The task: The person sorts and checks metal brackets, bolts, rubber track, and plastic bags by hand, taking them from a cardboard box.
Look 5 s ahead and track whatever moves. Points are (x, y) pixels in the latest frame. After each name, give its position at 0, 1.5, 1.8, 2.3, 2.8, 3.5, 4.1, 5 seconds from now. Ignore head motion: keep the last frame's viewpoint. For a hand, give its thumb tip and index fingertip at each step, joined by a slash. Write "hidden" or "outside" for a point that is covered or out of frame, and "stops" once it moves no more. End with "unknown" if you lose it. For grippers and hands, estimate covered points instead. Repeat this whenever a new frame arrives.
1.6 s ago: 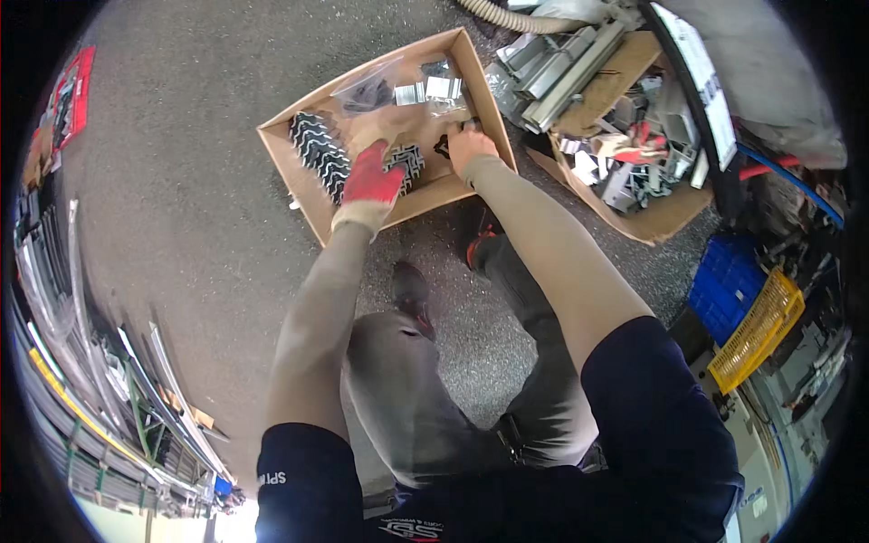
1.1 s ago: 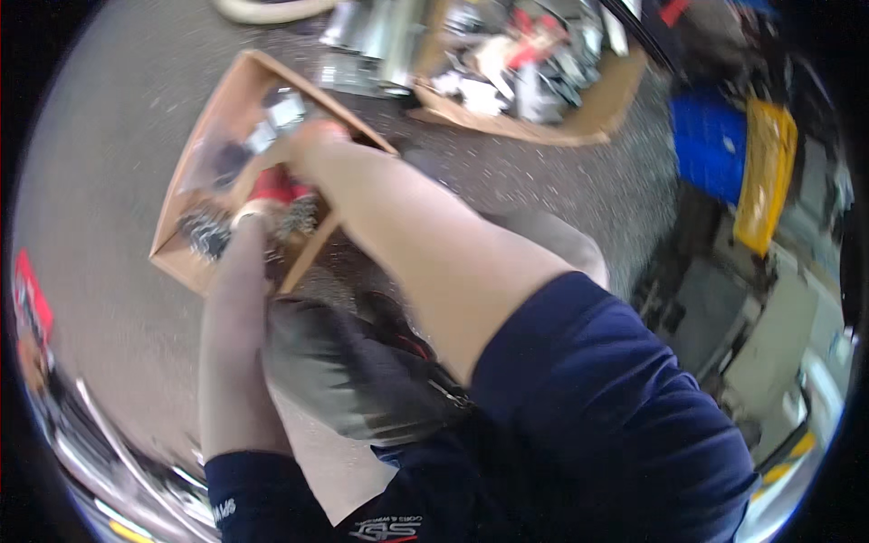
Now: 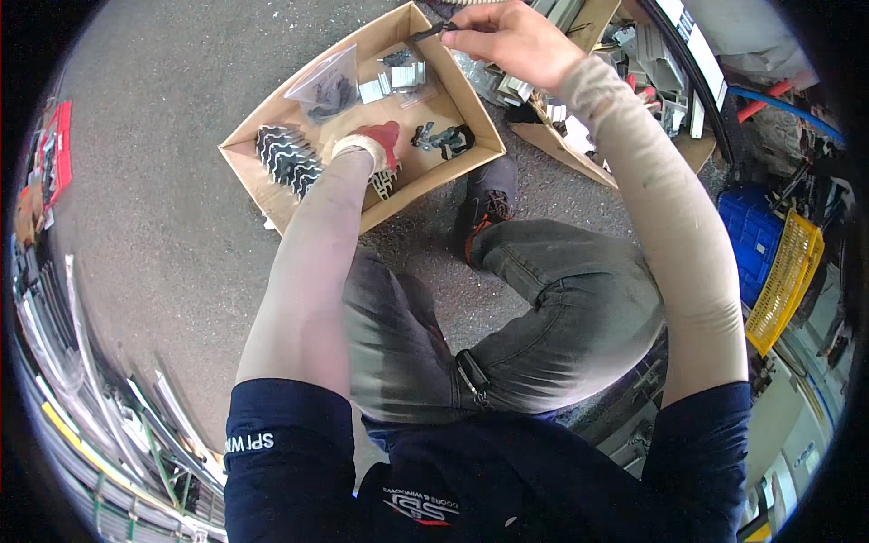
silver metal corner bracket: hidden (418, 69) (348, 75) (336, 64) (338, 69) (325, 70) stops
black L-shaped rubber piece: (434, 30) (459, 51) (365, 82) (333, 67) (332, 73) (324, 76) (328, 68) (335, 73)
left hand: (392, 167)/(390, 144) (403, 95)/(407, 74) (346, 106)/(337, 52) (312, 84)/(325, 37) (331, 85)/(318, 45) (316, 91)/(306, 50) (291, 94)/(310, 44) (308, 93)/(318, 50)
right hand: (440, 42)/(447, 43) (506, 78)/(491, 44) (407, 74)/(393, 57) (372, 58)/(367, 50) (365, 70)/(369, 57) (351, 72)/(368, 43) (357, 77)/(348, 52) (344, 89)/(360, 62)

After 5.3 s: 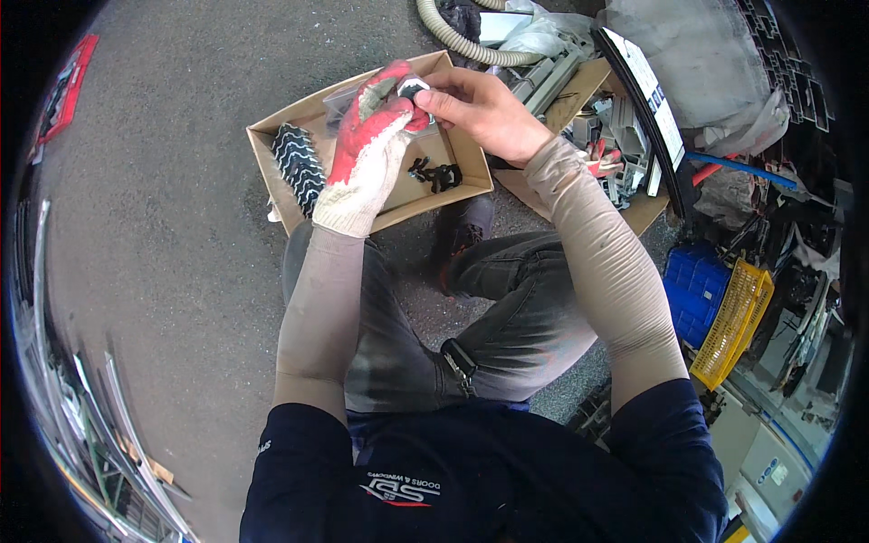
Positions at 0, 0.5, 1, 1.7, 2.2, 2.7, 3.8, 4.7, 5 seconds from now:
silver metal corner bracket: (411, 92) (407, 92) (406, 81) (405, 91) (358, 113) (376, 119) (407, 103) stops
black L-shaped rubber piece: hidden hidden hidden hidden hidden hidden (451, 84) (417, 96) (415, 94)
left hand: (398, 102)/(402, 70) (397, 99)/(398, 70) (378, 91)/(396, 68) (385, 86)/(393, 73) (344, 94)/(358, 89) (347, 102)/(367, 97) (379, 85)/(406, 75) (411, 118)/(420, 85) (406, 115)/(417, 80)
right hand: (417, 104)/(418, 95) (412, 101)/(413, 98) (418, 91)/(413, 93) (413, 98)/(412, 95) (390, 106)/(392, 86) (413, 169)/(410, 161) (452, 77)/(448, 63) (433, 92)/(436, 81) (436, 103)/(435, 81)

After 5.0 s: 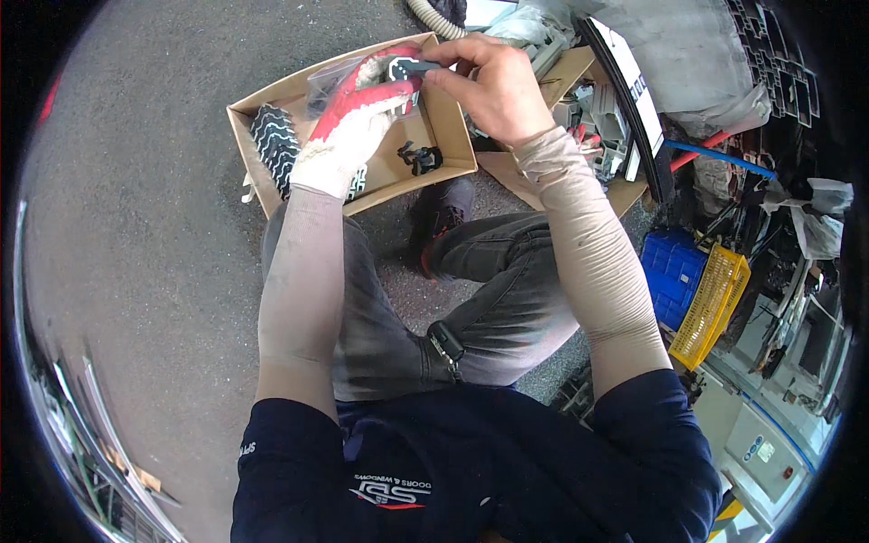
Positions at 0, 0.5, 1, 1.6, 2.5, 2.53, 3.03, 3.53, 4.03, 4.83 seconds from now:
silver metal corner bracket: (402, 73) (399, 74) (402, 74) (407, 67) (415, 71) (420, 68) (405, 83) (302, 153) (280, 166) hidden
left hand: (400, 89)/(412, 55) (399, 89)/(412, 56) (405, 88)/(421, 60) (399, 74)/(410, 55) (400, 71)/(406, 60) (399, 72)/(404, 61) (382, 71)/(370, 64) (193, 198)/(198, 192) (197, 199)/(201, 191) (252, 143)/(251, 135)
right hand: (433, 78)/(432, 57) (432, 80)/(434, 57) (419, 73)/(433, 94) (415, 74)/(431, 72) (422, 58)/(437, 79) (424, 59)/(434, 81) (397, 104)/(405, 79) (301, 161)/(306, 148) (285, 158)/(306, 154) (371, 159)/(366, 157)

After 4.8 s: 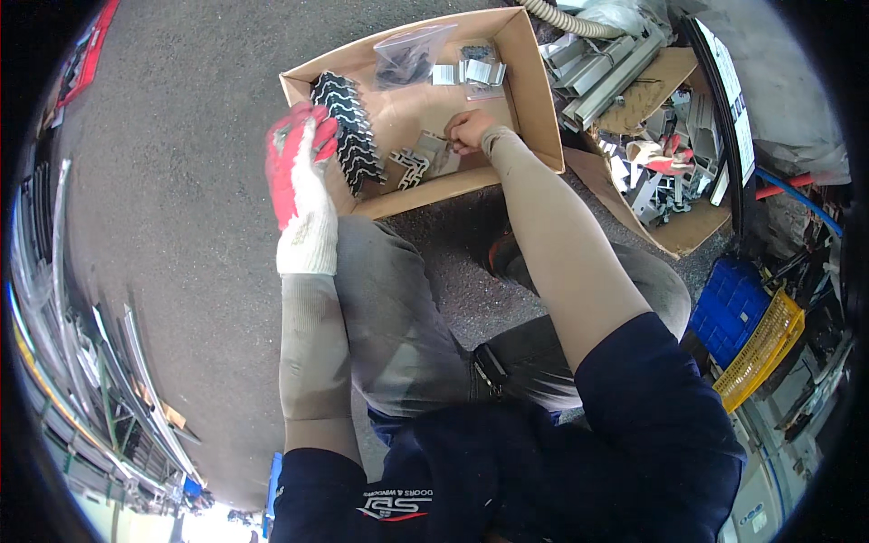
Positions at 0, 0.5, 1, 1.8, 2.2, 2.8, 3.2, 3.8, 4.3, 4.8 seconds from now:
silver metal corner bracket: (437, 152) (420, 84) (393, 109) (389, 107) (385, 107) (449, 76) (458, 77) (449, 74) (437, 77) (450, 75)
black L-shaped rubber piece: hidden hidden hidden (471, 127) (475, 126) (504, 49) (467, 88) (462, 78) stops
left hand: (292, 127)/(294, 116) (376, 90)/(377, 91) (363, 64)/(399, 72) (351, 82)/(409, 79) (344, 83)/(385, 87) (413, 73)/(421, 49) (435, 67)/(464, 50) (463, 97)/(461, 56) (416, 65)/(451, 50) (426, 70)/(453, 52)
right hand: (436, 141)/(431, 138) (420, 88)/(416, 72) (473, 136)/(466, 124) (472, 134)/(470, 126) (475, 132)/(479, 122) (520, 62)/(509, 46) (497, 88)/(493, 69) (486, 89)/(484, 62) (496, 84)/(497, 58) (493, 84)/(496, 62)

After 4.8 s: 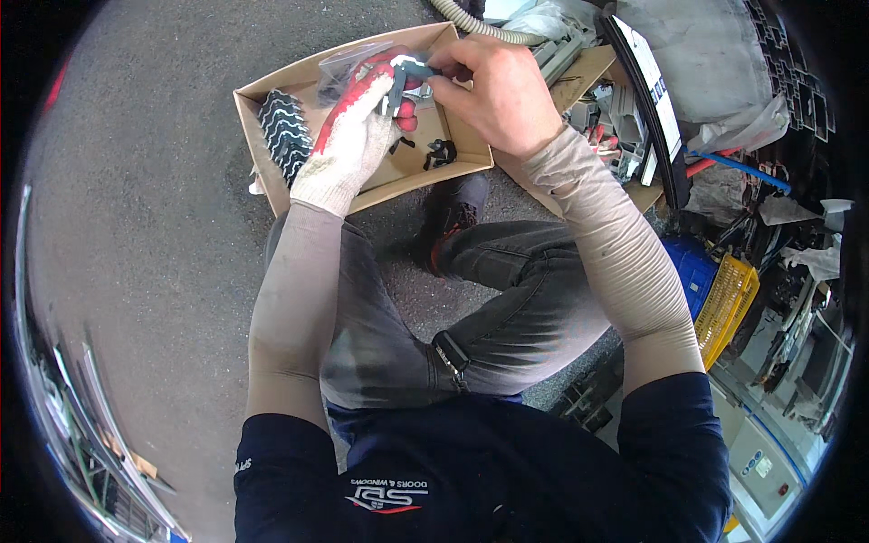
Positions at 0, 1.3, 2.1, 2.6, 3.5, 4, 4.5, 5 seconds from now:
silver metal corner bracket: (401, 77) (415, 71) (409, 79) (437, 64) (362, 77) (347, 78) (390, 79) (384, 87)
black L-shaped rubber piece: (403, 143) (403, 143) (403, 143) (403, 143) (394, 146) (409, 77) (393, 98) (386, 106)
left hand: (381, 72)/(404, 58) (404, 83)/(404, 65) (384, 75)/(400, 70) (378, 69)/(392, 69) (348, 77)/(363, 70) (333, 68)/(338, 60) (380, 66)/(401, 60) (361, 62)/(394, 60)
right hand: (438, 81)/(441, 63) (421, 69)/(429, 84) (418, 90)/(428, 97) (425, 82)/(457, 71) (399, 139)/(395, 134) (417, 87)/(419, 73) (406, 110)/(401, 84) (390, 112)/(389, 93)

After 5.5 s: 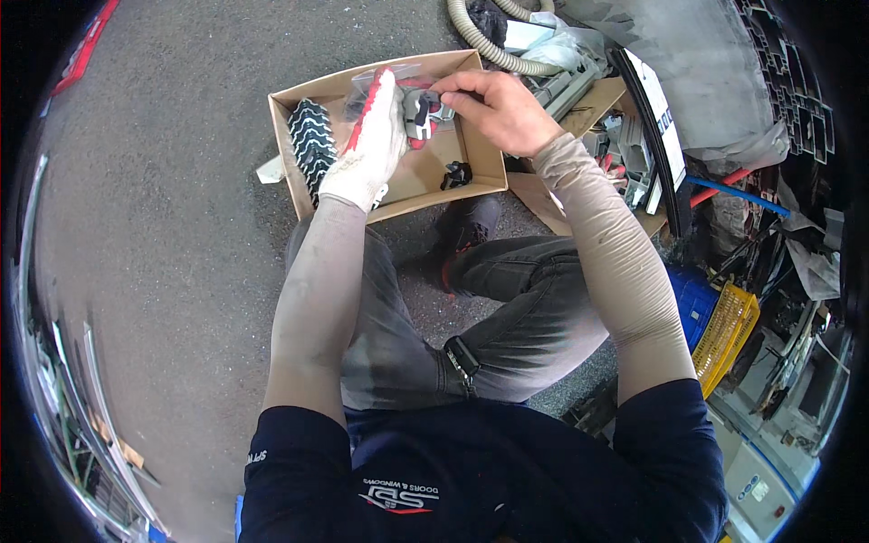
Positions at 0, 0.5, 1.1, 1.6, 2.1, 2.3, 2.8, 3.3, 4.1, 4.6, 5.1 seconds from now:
silver metal corner bracket: (415, 113) (423, 108) (423, 104) (422, 103) (427, 99) (430, 91) (433, 91) (433, 90) (433, 89) (434, 88) (433, 101)
left hand: (384, 70)/(425, 82) (420, 93)/(432, 88) (427, 108)/(431, 88) (412, 95)/(428, 87) (428, 103)/(436, 81) (417, 92)/(426, 80) (440, 115)/(424, 69) (445, 123)/(423, 66) (434, 99)/(427, 76) (414, 89)/(421, 83) (398, 91)/(402, 84)
right hand: (450, 100)/(440, 90) (452, 91)/(447, 83) (446, 96)/(448, 81) (443, 99)/(438, 79) (433, 98)/(435, 85) (432, 96)/(440, 86) (444, 101)/(435, 76) (442, 109)/(437, 76) (449, 99)/(440, 83) (439, 100)/(445, 94) (421, 114)/(425, 80)

